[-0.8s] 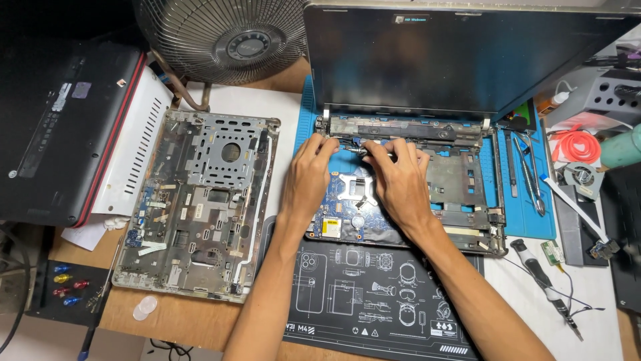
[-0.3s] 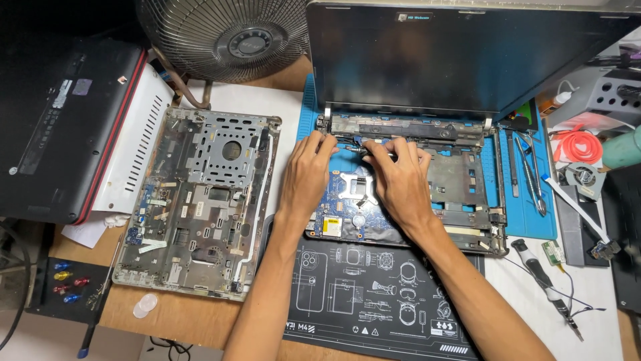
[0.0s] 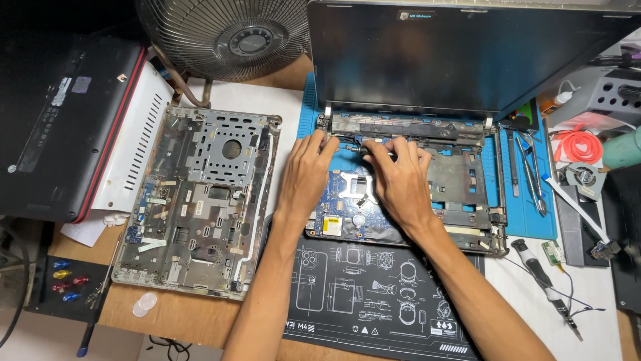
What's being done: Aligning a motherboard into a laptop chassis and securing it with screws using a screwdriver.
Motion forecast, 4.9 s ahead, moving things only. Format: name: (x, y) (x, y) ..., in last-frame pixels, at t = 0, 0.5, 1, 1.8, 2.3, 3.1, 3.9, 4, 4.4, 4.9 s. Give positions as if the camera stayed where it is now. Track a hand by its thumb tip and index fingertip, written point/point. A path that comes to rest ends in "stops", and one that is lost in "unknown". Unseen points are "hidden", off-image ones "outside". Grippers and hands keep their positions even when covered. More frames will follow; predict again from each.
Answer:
black precision screwdriver with silver cap: (363, 150) (363, 153) (366, 151) (382, 144) (393, 134) (344, 165) (314, 164) stops
left hand: (331, 151)/(336, 154) (336, 150)/(335, 154) (336, 149)/(336, 151) (348, 148)/(345, 150) (363, 158)/(355, 152) (271, 125)/(313, 114) stops
right hand: (365, 156)/(365, 147) (365, 158)/(366, 148) (365, 156)/(365, 145) (367, 150)/(379, 134) (387, 141)/(391, 122) (337, 180)/(357, 148) (311, 179)/(314, 154) (314, 174)/(313, 149) (314, 177)/(320, 155) (314, 176)/(321, 154)

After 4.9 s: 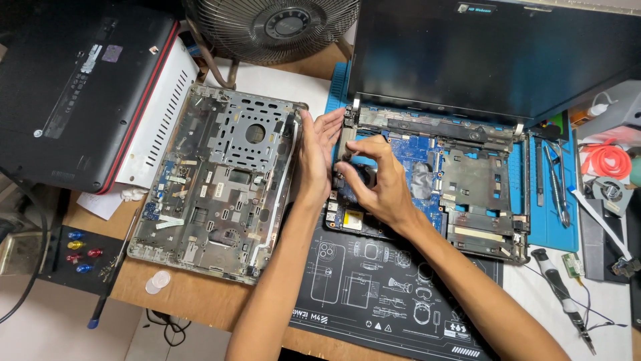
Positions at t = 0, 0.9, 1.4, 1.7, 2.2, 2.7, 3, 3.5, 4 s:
black precision screwdriver with silver cap: (345, 155) (342, 153) (343, 154) (342, 156) (357, 149) (452, 182) (568, 222) (578, 242) (591, 254)
left hand: (299, 113)/(343, 105) (299, 113)/(343, 107) (300, 112)/(343, 107) (301, 112)/(344, 108) (317, 113)/(350, 112) (399, 144)/(399, 131) (479, 218)/(474, 207) (543, 263)/(544, 250) (551, 277)/(548, 269)
right hand: (342, 166)/(352, 144) (341, 162)/(345, 142) (344, 164)/(347, 144) (340, 167)/(346, 146) (348, 164)/(364, 133) (448, 195)/(440, 189) (560, 230)/(539, 228) (559, 250)/(581, 237) (569, 262)/(593, 259)

